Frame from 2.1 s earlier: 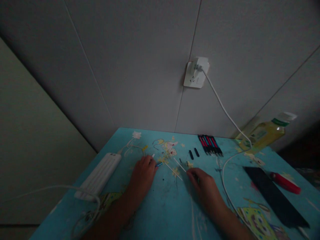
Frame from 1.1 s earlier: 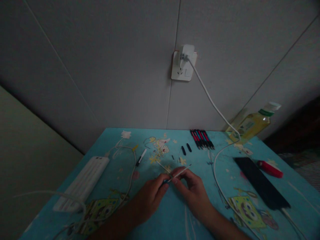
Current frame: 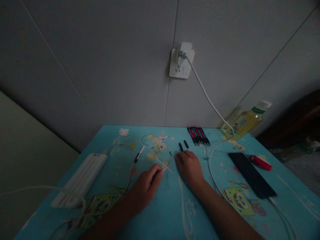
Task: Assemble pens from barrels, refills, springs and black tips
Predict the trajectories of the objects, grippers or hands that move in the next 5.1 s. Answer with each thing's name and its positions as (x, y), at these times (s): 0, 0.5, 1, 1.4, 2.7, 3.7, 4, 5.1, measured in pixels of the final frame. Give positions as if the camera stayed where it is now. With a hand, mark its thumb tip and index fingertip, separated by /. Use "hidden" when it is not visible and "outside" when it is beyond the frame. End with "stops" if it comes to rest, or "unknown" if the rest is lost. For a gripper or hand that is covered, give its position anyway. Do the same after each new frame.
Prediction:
black pen tip: (181, 147) (181, 147) (181, 147) (181, 147) (180, 146) (169, 165) (167, 170) (165, 177)
small metal spring: (176, 160) (174, 166) (171, 169) (169, 170) hidden hidden hidden hidden
left hand: (163, 173)/(163, 179) (159, 169)/(162, 172) (161, 175)/(165, 173) (161, 176)/(166, 174) (160, 174)/(160, 175) (161, 173)/(161, 176) (162, 174)/(162, 177) (165, 183)/(163, 181)
right hand: (178, 157)/(177, 158) (177, 165)/(176, 165) (175, 171)/(172, 169) (173, 173)/(169, 170) (184, 155)/(181, 148) (178, 166)/(173, 164) (178, 169)/(172, 167) (174, 179)/(167, 176)

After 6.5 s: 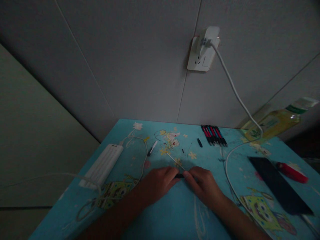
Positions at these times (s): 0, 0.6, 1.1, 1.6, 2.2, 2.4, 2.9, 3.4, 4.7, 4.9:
blue pen barrel: hidden hidden hidden (171, 164) (171, 165) (173, 166) (173, 167) (171, 164) (165, 157) (163, 156)
black pen tip: (179, 176) (180, 174) (181, 177) (177, 161) (179, 163) (180, 165) (181, 166) (179, 168) (174, 169) (172, 167)
small silver pen cone: hidden hidden hidden hidden (198, 157) (189, 163) (187, 166) hidden (178, 174) (176, 173)
left hand: (178, 180)/(176, 178) (176, 178)/(175, 179) (177, 181)/(176, 180) (170, 169)/(176, 159) (171, 168)/(174, 163) (172, 170)/(175, 165) (174, 169)/(177, 166) (171, 167)/(177, 164) (161, 152)/(157, 144) (158, 150)/(154, 142)
right hand: (185, 173)/(189, 185) (183, 175)/(183, 177) (186, 173)/(189, 181) (223, 160)/(222, 157) (204, 158)/(202, 157) (194, 164)/(190, 163) (191, 166)/(187, 165) (184, 172)/(181, 172) (178, 176)/(177, 173) (177, 176)/(175, 172)

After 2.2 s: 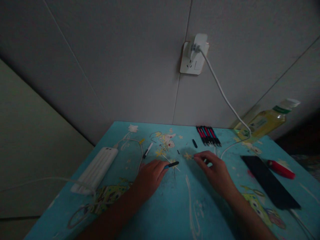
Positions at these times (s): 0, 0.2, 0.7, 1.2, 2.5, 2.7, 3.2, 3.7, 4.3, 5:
blue pen barrel: (166, 167) (168, 168) (168, 169) (166, 166) (160, 159) (158, 158) (156, 157) (157, 158) (160, 158) (160, 159)
black pen tip: (174, 164) (175, 166) (175, 167) (173, 169) (168, 170) (167, 169) (165, 169) (166, 170) (170, 168) (170, 171)
small silver pen cone: (193, 157) (184, 164) (181, 167) hidden (172, 175) (171, 175) (170, 175) (170, 175) hidden hidden
left hand: (166, 170)/(169, 165) (167, 171)/(170, 167) (168, 171)/(171, 167) (166, 169)/(172, 166) (155, 154)/(152, 147) (152, 152)/(149, 144) (149, 151)/(146, 145) (151, 152)/(147, 144) (153, 153)/(147, 145) (153, 154)/(149, 145)
right hand: (198, 158)/(196, 158) (187, 165)/(184, 164) (185, 167)/(182, 166) (178, 173)/(176, 173) (172, 177)/(172, 174) (171, 177)/(170, 173) (173, 177)/(172, 171) (171, 177)/(170, 172) (176, 170)/(171, 168) (178, 170)/(174, 189)

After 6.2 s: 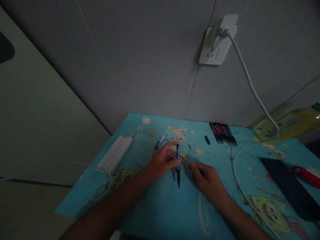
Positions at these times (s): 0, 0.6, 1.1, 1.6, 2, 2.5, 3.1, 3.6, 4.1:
blue pen barrel: (178, 162) (178, 164) (178, 161) (190, 144) (213, 127) (210, 129) stops
white pen refill: (185, 159) (185, 159) (185, 159) (185, 159) (185, 159) (185, 159) (185, 159) (178, 155) (192, 154)
white pen barrel: (160, 142) (160, 142) (160, 142) (160, 142) (160, 142) (160, 142) (161, 139) (163, 143) (167, 148)
black pen tip: (178, 179) (179, 180) (179, 176) (192, 156) (199, 150) (207, 144) (215, 138) stops
left hand: (181, 161)/(180, 146) (182, 163)/(180, 147) (180, 159)/(177, 143) (176, 155)/(175, 141) (176, 159)/(182, 158) (176, 159)/(181, 159) (161, 147)/(165, 143) (163, 149)/(164, 144) (165, 152)/(168, 147)
right hand: (191, 165)/(191, 176) (187, 169)/(186, 179) (186, 171)/(186, 183) (194, 160)/(191, 163) (216, 138)/(219, 141) (217, 137)/(216, 140) (192, 157)/(191, 159) (187, 158)/(186, 160) (196, 159)/(193, 159)

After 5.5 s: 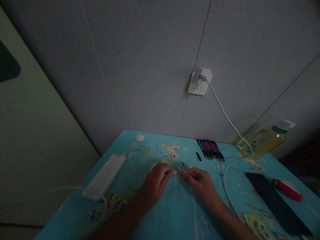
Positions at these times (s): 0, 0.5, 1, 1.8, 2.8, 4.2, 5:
white pen refill: (178, 169) (183, 169) (183, 167) (185, 169) (185, 169) (198, 168) (194, 174)
white pen barrel: (173, 173) (179, 180) (178, 180) (180, 183) (174, 175) (178, 183) (177, 183)
left hand: (170, 175)/(173, 172) (179, 184)/(183, 181) (177, 184)/(179, 180) (175, 186)/(179, 182) (175, 178)/(176, 176) (177, 187)/(177, 190) (177, 187)/(176, 190)
right hand: (183, 172)/(182, 177) (188, 180)/(184, 179) (187, 185)/(184, 185) (187, 187)/(184, 188) (190, 181)/(185, 174) (189, 176)/(187, 180) (183, 184)/(180, 184)

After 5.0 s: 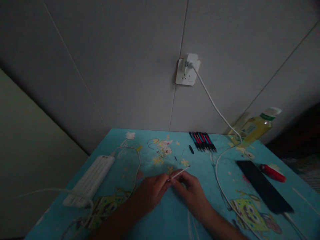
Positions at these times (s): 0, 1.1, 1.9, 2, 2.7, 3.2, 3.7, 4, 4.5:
white pen refill: (179, 173) (170, 178) (176, 183) (173, 179) (165, 168) (167, 171) (169, 174) (170, 176) (170, 178)
black pen tip: (191, 149) (191, 149) (191, 149) (191, 149) (191, 149) (190, 150) (182, 155) stops
left hand: (169, 183)/(168, 186) (167, 181)/(166, 183) (169, 185)/(169, 186) (166, 180)/(167, 182) (161, 172)/(161, 176) (162, 175)/(163, 180) (165, 178)/(165, 180) (165, 179)/(165, 181) (166, 181)/(165, 184)
right hand: (174, 180)/(171, 180) (175, 176)/(175, 174) (185, 167)/(183, 162) (189, 158)/(187, 157) (191, 150)/(191, 151) (193, 150)/(192, 151) (178, 177)/(173, 176) (178, 176)/(171, 175) (177, 179)/(171, 177)

